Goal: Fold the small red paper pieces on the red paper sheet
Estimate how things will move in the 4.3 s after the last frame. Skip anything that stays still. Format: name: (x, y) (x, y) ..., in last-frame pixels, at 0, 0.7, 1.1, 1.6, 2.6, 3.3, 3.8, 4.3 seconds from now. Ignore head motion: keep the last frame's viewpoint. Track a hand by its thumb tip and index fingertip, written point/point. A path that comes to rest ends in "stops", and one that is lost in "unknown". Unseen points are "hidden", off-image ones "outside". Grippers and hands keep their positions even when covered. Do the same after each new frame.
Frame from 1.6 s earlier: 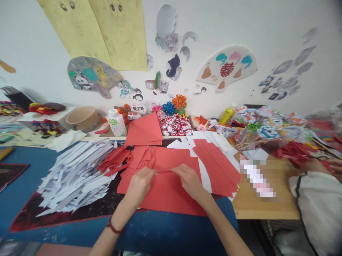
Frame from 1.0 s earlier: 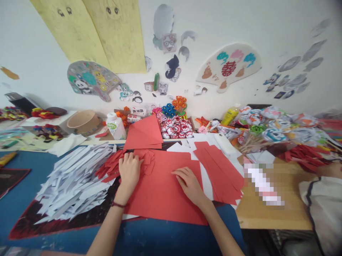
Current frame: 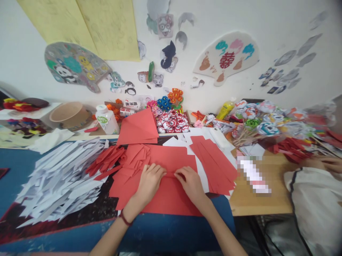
small red paper piece: (170, 174) (171, 176) (171, 176) (172, 177) (170, 177) (175, 176) (173, 165) (170, 168)
left hand: (164, 172)/(165, 173) (161, 183)/(171, 174) (161, 183)/(171, 174) (162, 184)/(172, 175) (154, 183)/(164, 173) (164, 175)/(170, 169) (171, 165)/(171, 171) (168, 167)/(168, 176)
right hand: (177, 172)/(176, 176) (179, 185)/(171, 175) (180, 185)/(173, 173) (180, 186)/(172, 174) (181, 189)/(177, 177) (185, 189)/(181, 178) (177, 163)/(172, 155) (173, 162)/(169, 160)

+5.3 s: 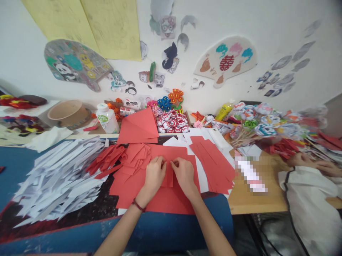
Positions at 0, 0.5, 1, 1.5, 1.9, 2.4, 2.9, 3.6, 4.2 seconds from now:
small red paper piece: (168, 175) (168, 176) (168, 176) (168, 176) (168, 178) (166, 173) (164, 177) (171, 160) (169, 173)
left hand: (163, 163)/(165, 164) (165, 165)/(169, 165) (166, 167)/(170, 167) (164, 172)/(168, 163) (162, 169)/(164, 163) (162, 166)/(167, 160) (168, 162)/(167, 168) stops
right hand: (174, 161)/(173, 165) (174, 165)/(169, 163) (173, 166)/(167, 165) (176, 170)/(167, 162) (180, 175)/(174, 167) (165, 166)/(171, 173) (168, 170)/(173, 174) (182, 156)/(179, 162) (173, 162)/(173, 165)

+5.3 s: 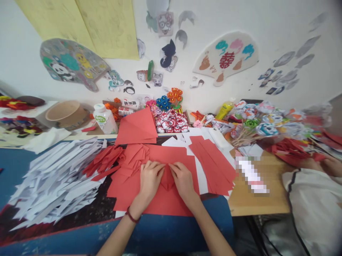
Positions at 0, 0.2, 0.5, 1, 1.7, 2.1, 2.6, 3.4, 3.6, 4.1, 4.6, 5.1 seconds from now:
small red paper piece: (167, 178) (168, 178) (167, 177) (168, 177) (168, 179) (168, 181) (171, 174) stops
left hand: (163, 167)/(165, 166) (163, 169)/(167, 165) (164, 169)/(167, 166) (163, 171)/(168, 166) (162, 168)/(163, 165) (167, 167)/(165, 169) (163, 172)/(160, 175) (163, 172)/(162, 170) (162, 170)/(164, 167) stops
right hand: (173, 167)/(168, 166) (173, 169)/(168, 165) (173, 169)/(167, 166) (173, 170)/(167, 164) (181, 174)/(170, 167) (171, 167)/(170, 165) (179, 168)/(180, 172) (175, 172)/(177, 171) (176, 169)/(176, 169) (175, 167)/(172, 166) (178, 168)/(173, 169) (177, 169)/(174, 171)

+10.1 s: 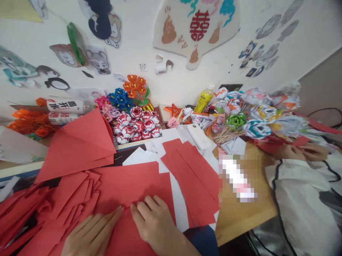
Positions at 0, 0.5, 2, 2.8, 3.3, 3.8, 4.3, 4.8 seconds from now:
small red paper piece: (127, 212) (126, 215) (129, 223) (127, 228) (127, 226) (128, 225) (127, 224) (129, 219)
left hand: (104, 226)/(124, 212) (108, 224)/(125, 211) (111, 233)/(122, 219) (113, 239)/(117, 232) (112, 231)/(113, 230) (114, 227)/(113, 229) (111, 228)/(112, 226) (102, 241)/(124, 228)
right hand: (137, 209)/(133, 208) (138, 209)/(132, 207) (155, 217)/(134, 213) (141, 229)/(139, 230) (138, 224)/(140, 226) (139, 219)/(141, 223) (139, 217)/(143, 220) (143, 215)/(147, 215)

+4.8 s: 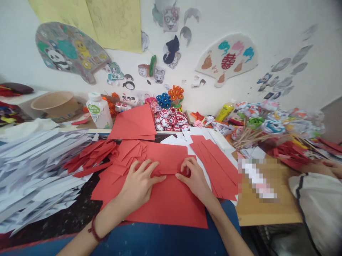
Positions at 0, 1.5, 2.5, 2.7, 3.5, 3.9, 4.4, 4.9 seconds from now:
small red paper piece: (169, 172) (165, 166) (169, 171) (171, 171) (91, 145) hidden hidden hidden
small red paper piece: hidden hidden hidden hidden hidden (133, 153) (170, 179) (167, 178)
left hand: (151, 180)/(165, 177) (162, 168)/(161, 169) (167, 172)/(163, 175) (168, 174)/(164, 176) (97, 150)/(93, 139) (129, 150)/(127, 153) (163, 183)/(164, 181) (158, 176)/(158, 179)
right hand: (178, 173)/(182, 172) (167, 167)/(168, 169) (171, 169)/(171, 173) (177, 167)/(175, 174) (183, 158)/(176, 153) (180, 162)/(172, 157) (177, 178)/(173, 181) (175, 176)/(173, 178)

